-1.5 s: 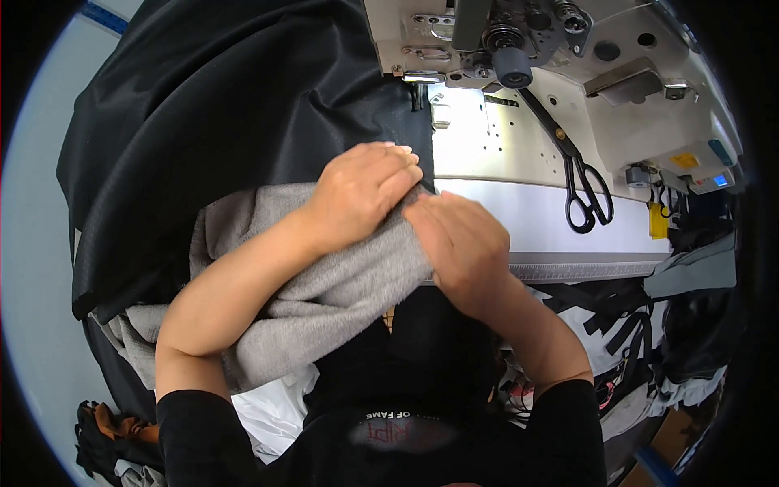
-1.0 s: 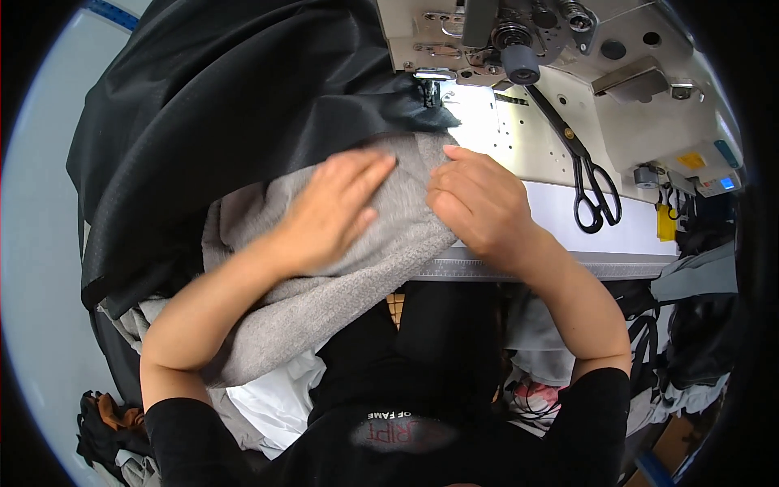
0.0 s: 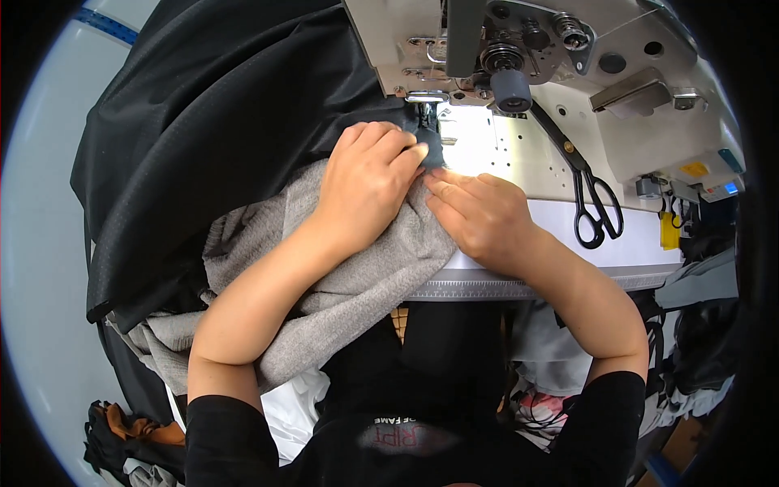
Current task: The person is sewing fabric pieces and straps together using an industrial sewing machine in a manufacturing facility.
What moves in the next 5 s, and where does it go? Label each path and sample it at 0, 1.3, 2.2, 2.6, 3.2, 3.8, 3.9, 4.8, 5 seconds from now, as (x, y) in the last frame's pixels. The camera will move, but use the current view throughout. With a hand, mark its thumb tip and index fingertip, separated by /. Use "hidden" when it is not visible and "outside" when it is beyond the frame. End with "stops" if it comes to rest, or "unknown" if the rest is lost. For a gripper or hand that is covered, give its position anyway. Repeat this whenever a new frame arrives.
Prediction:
large black and gray fabric cover: (256, 177) (249, 178) (240, 176) (233, 173) (230, 175) (231, 181) (230, 182) (235, 182) (235, 186)
left hand: (408, 166)/(420, 143) (399, 158)/(420, 145) (341, 116)/(350, 105) (405, 175)/(403, 168) (386, 180)/(386, 173) (397, 172)/(397, 146) (396, 169)/(402, 143) (413, 179)/(425, 161) (412, 180)/(424, 163)
right hand: (444, 217)/(438, 205) (442, 190)/(432, 176) (430, 188)/(415, 166) (406, 195)/(408, 183) (413, 235)/(400, 209) (394, 217)/(383, 201) (391, 218)/(382, 202) (416, 241)/(408, 220) (417, 245)/(408, 223)

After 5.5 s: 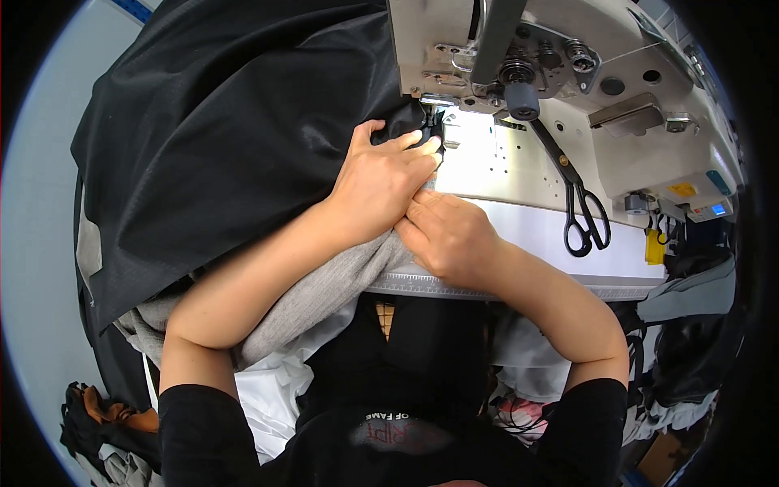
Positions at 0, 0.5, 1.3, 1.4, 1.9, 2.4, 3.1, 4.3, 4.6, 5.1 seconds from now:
large black and gray fabric cover: (237, 170) (238, 166) (242, 172) (242, 175) (232, 172) (242, 169) (233, 163) (167, 75) (239, 74) (205, 126)
long black zipper strap: hidden hidden hidden hidden hidden hidden hidden (536, 296) (537, 341) (494, 328)
left hand: (422, 179)/(427, 165) (404, 173)/(407, 158) (407, 193)/(410, 187) (406, 185)/(408, 180) (398, 175)/(397, 166) (407, 215)/(410, 209) (416, 174)/(416, 167) (151, 126)/(156, 107) (192, 122)/(201, 113) (194, 358)/(186, 343)
right hand: (412, 241)/(404, 218) (409, 239)/(401, 218) (407, 246)/(405, 231) (408, 237)/(406, 224) (414, 226)/(411, 214) (414, 253)/(417, 243) (431, 206)/(429, 201) (504, 293)/(512, 282) (396, 343)/(398, 325) (684, 294)/(692, 262)

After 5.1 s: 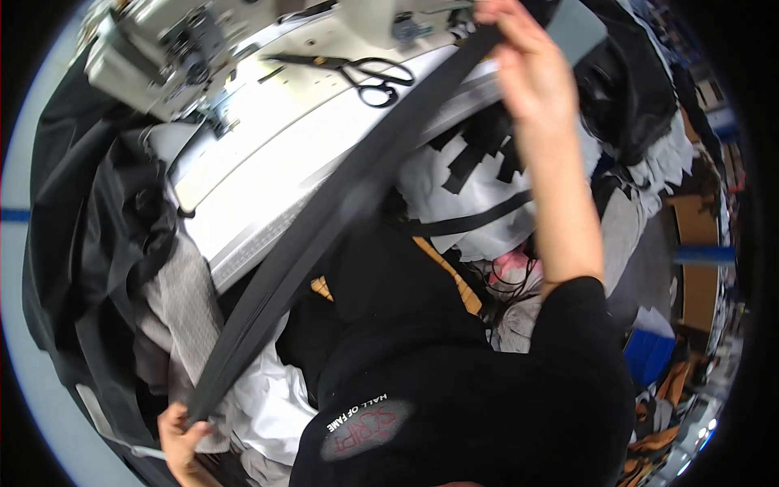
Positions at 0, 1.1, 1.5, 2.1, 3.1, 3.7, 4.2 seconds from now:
long black zipper strap: (335, 201) (250, 351) (248, 361) (217, 351) (199, 278) (215, 287) (218, 279)
left hand: (209, 424)/(197, 418) (82, 333)/(81, 280) (59, 395)/(51, 376) (67, 319)/(84, 314) (171, 241)/(186, 235) (179, 227)/(192, 216) (174, 229)/(183, 214)
right hand: (507, 37)/(486, 10) (359, 351)/(350, 358) (420, 301)/(416, 315) (328, 39)/(319, 29) (313, 12)/(309, 4) (339, 35)/(338, 33) (468, 66)/(466, 54)

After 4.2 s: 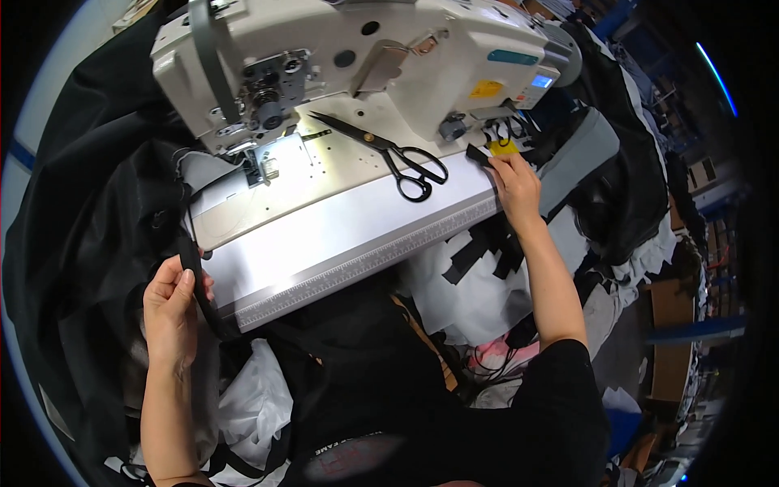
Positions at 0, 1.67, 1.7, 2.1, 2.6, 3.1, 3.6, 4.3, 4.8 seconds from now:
long black zipper strap: (225, 329) (229, 316) (229, 316) (225, 311) (226, 303) (225, 302) (227, 302) (238, 300) (254, 306)
left hand: (189, 266)/(200, 252) (260, 206)/(254, 203) (259, 207)/(254, 204) (245, 213)/(259, 194) (240, 192)/(255, 171) (241, 185)/(254, 170) (237, 183)/(252, 166) (229, 186)/(246, 162) (237, 212)/(240, 184)
right hand: (490, 170)/(491, 159) (275, 192)/(281, 196) (276, 191)/(281, 196) (275, 183)/(279, 177) (278, 167)/(279, 161) (308, 148)/(305, 146) (305, 143)/(305, 143) (311, 167)/(309, 166) (321, 202)/(313, 199)

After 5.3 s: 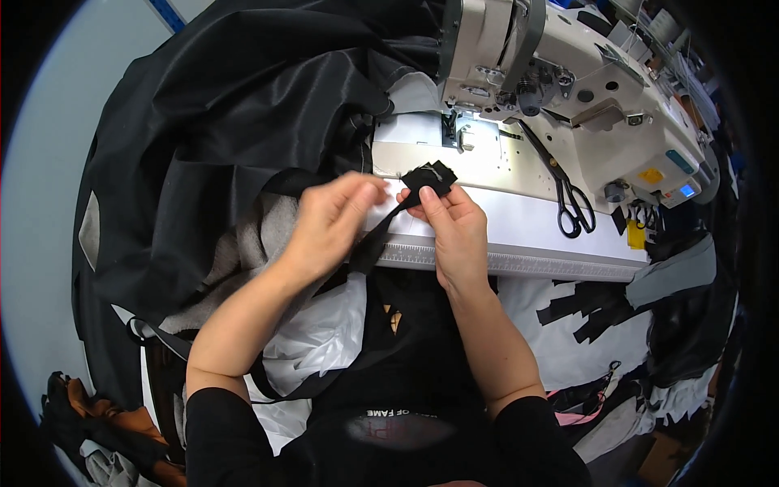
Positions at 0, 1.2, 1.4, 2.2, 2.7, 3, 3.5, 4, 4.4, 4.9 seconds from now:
large black and gray fabric cover: (225, 152) (244, 175) (255, 171) (260, 165) (256, 166) (256, 168) (256, 169) (272, 159) (270, 159) (264, 161)
long black zipper strap: (368, 250) (386, 261) (407, 259) (425, 237) (416, 238) (415, 243) (413, 240) (435, 233) (437, 233) (431, 226)
left hand: (376, 193)/(389, 189) (377, 190)/(402, 167) (398, 188)/(420, 163) (398, 199)/(410, 175) (397, 197)/(403, 178) (399, 195)/(408, 174) (391, 204)/(415, 173) (420, 170)/(440, 146) (423, 160)/(442, 137) (423, 156)/(441, 136)
right hand: (422, 188)/(413, 181) (392, 251)/(391, 243) (413, 240)/(414, 232) (433, 192)/(441, 180) (420, 187)/(429, 179) (422, 192)/(424, 185) (428, 202)/(424, 183) (453, 170)/(449, 159) (454, 165)/(450, 149) (442, 195)/(444, 175)

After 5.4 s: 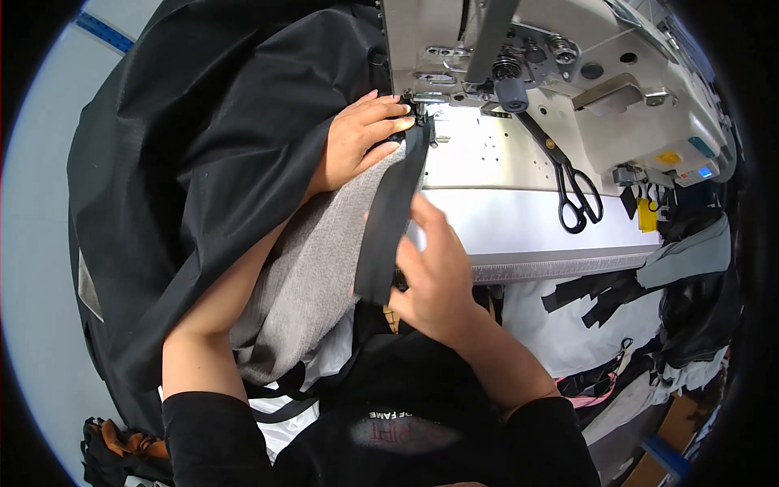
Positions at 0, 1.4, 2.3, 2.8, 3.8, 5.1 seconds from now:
large black and gray fabric cover: (225, 177) (242, 169) (229, 188) (231, 197) (258, 275) (259, 257)
long black zipper strap: (382, 237) (409, 253) (390, 245) (404, 233) (478, 253) (424, 282)
left hand: (392, 145)/(410, 122) (402, 181)/(417, 152) (391, 195)/(408, 163) (402, 191)/(415, 161) (258, 187)/(246, 143) (411, 395)/(416, 367)
right hand: (367, 274)/(379, 225) (407, 286)/(398, 247) (405, 259)/(406, 252) (419, 228)/(419, 223) (463, 461)/(411, 450) (430, 344)/(433, 311)

